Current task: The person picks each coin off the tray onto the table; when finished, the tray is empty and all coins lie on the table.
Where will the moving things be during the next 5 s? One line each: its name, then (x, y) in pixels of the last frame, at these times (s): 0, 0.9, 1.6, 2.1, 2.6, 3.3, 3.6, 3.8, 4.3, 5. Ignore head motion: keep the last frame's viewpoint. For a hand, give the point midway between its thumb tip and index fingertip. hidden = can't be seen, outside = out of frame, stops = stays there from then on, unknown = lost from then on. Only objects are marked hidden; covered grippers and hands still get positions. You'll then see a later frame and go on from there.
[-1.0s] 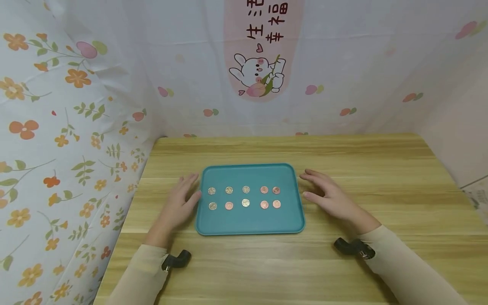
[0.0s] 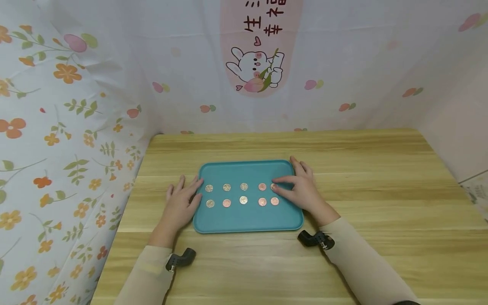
copper coin: (274, 186) (275, 186) (275, 185) (290, 173) (308, 170) (305, 174) (305, 174) (304, 174) hidden hidden
right hand: (277, 186) (278, 187) (275, 187) (290, 173) (308, 170) (308, 173) (307, 173) (307, 173) (305, 172) (279, 198)

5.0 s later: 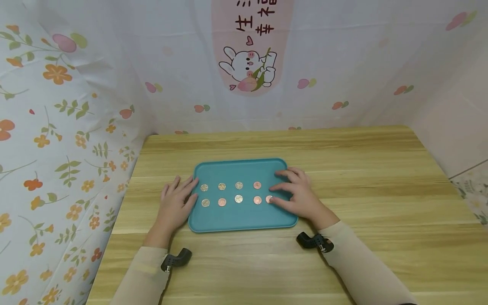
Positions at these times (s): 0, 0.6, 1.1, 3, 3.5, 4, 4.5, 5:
copper coin: (269, 199) (269, 199) (270, 198) (273, 193) (282, 184) (303, 184) (304, 191) (302, 191)
right hand: (273, 197) (272, 199) (272, 200) (273, 195) (283, 188) (303, 187) (305, 193) (304, 192)

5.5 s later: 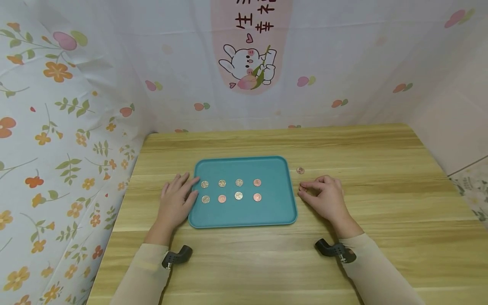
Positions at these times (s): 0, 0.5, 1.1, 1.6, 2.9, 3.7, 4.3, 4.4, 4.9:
copper coin: (257, 197) (257, 197) (257, 197) hidden (259, 199) (258, 199) (302, 189) (312, 187) (317, 187)
right hand: (304, 190) (301, 188) (271, 193) (255, 199) (260, 201) (259, 200) (304, 190) (314, 188) (320, 187)

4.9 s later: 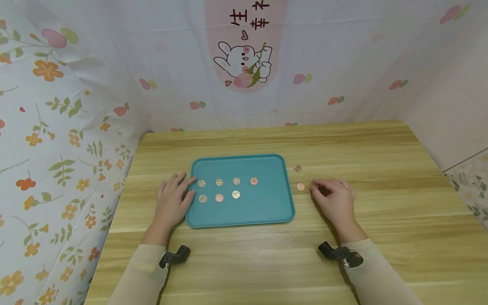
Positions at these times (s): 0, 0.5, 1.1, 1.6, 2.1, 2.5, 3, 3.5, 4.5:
right hand: (317, 185) (322, 183) (316, 180) (303, 181) (283, 178) (268, 179) (255, 182) (256, 183) (253, 190)

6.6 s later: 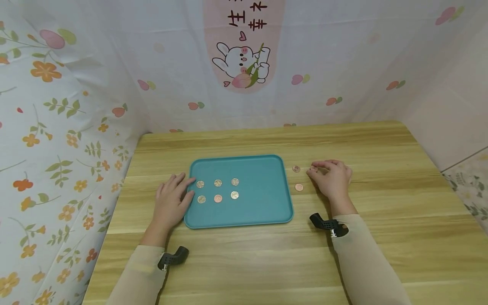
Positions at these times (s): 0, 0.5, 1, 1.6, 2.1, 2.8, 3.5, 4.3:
right hand: (315, 168) (314, 167) (315, 167) (315, 163) (297, 163) (257, 183) (237, 197) (239, 201)

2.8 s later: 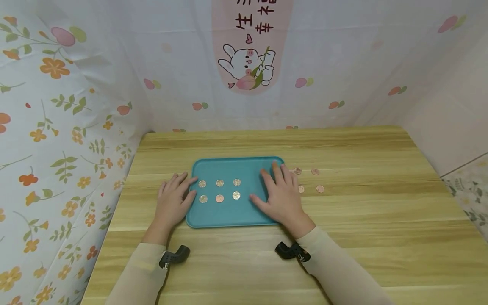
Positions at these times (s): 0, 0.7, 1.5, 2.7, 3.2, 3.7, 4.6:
gold coin: (236, 196) (236, 196) (240, 199) (242, 199) (244, 194) (244, 196) (270, 184)
right hand: (259, 184) (239, 198) (241, 202) (241, 201) (244, 194) (244, 198) (271, 185)

